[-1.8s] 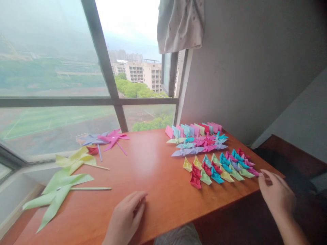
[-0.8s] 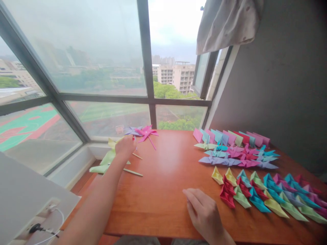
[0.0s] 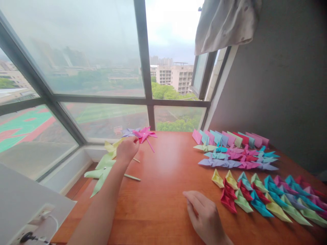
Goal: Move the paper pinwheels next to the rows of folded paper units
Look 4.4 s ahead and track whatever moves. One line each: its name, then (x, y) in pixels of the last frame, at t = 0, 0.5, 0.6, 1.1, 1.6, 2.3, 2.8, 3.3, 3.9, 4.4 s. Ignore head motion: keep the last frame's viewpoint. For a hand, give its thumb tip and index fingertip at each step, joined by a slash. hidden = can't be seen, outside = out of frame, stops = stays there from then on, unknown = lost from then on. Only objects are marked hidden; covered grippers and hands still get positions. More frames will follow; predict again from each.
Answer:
red paper boat: hidden (182, 178) (184, 185) (182, 200) (179, 197) (183, 197) (324, 202) outside outside outside
left hand: (138, 142)/(139, 142) (171, 181)/(178, 183) (173, 189)/(180, 191) (169, 196)/(177, 200) (167, 193)/(174, 196) (167, 193)/(173, 188) (169, 194)/(173, 189) stops
right hand: (191, 202)/(182, 195) (197, 191)/(192, 186) (198, 190)/(194, 183) (192, 197)/(186, 194) (191, 197)/(185, 196) (197, 201)/(190, 199) outside outside outside outside

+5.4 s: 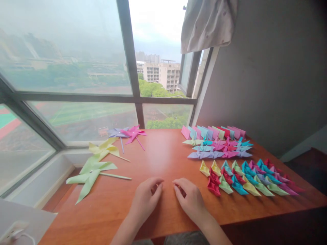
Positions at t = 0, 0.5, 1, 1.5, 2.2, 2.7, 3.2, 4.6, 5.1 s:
pink paper pinwheel: (134, 133) (134, 133) (140, 132) (165, 130) (177, 131) stops
lavender paper pinwheel: (119, 133) (119, 133) (119, 133) (119, 133) (119, 133) (119, 133) (124, 133) (178, 140) (178, 140)
left hand: (159, 184)/(164, 183) (142, 145)/(138, 145) (145, 148)/(142, 146) (167, 148)/(164, 146) (172, 149)/(168, 149) (125, 150)/(121, 149) (131, 146)/(127, 144) (167, 164)/(164, 167) (116, 173)/(111, 180)

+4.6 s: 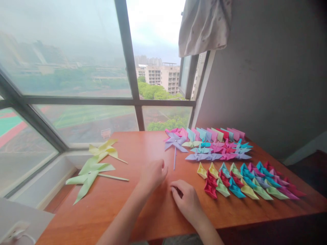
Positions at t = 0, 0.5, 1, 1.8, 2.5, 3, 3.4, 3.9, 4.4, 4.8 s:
green paper pinwheel: (90, 173) (90, 173) (93, 171) (138, 160) (160, 165) (159, 168) (161, 168) (161, 170) (161, 170) (165, 156)
left hand: (164, 166)/(161, 169) (114, 174)/(109, 182) (106, 184)/(104, 193) (142, 191)/(138, 204) (158, 204)/(155, 216) (159, 206)/(155, 217) (158, 209)/(155, 220) (159, 208)/(155, 220) (160, 210)/(156, 222) (164, 186)/(160, 196)
right hand: (174, 189)/(169, 189) (174, 190)/(169, 191) (174, 190)/(169, 190) (172, 178)/(170, 175) (164, 164)/(163, 162) (162, 166)/(162, 164) (164, 170)/(163, 167) (162, 170)/(161, 168) (162, 169)/(161, 170) (178, 171)/(176, 169)

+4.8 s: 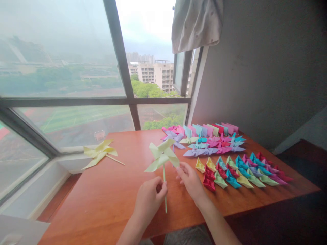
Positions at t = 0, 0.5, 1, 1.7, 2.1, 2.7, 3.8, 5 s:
green paper pinwheel: (163, 154) (177, 143) (177, 148) (174, 149) stops
yellow paper pinwheel: (99, 152) (99, 152) (99, 152) (99, 152) (101, 151) (137, 150) (171, 179) (173, 160)
left hand: (164, 184)/(160, 194) (175, 164)/(174, 170) (174, 170)/(173, 177) (136, 159)/(134, 166) (115, 156)/(112, 162) (142, 176)/(140, 185) (169, 217)/(168, 230) (175, 187)/(174, 198)
right hand: (177, 167)/(175, 166) (181, 182)/(176, 181) (181, 182)/(176, 182) (180, 183)/(177, 184) (179, 184)/(176, 186) (179, 175)/(177, 173) (172, 175)/(171, 174) (189, 183)/(189, 175)

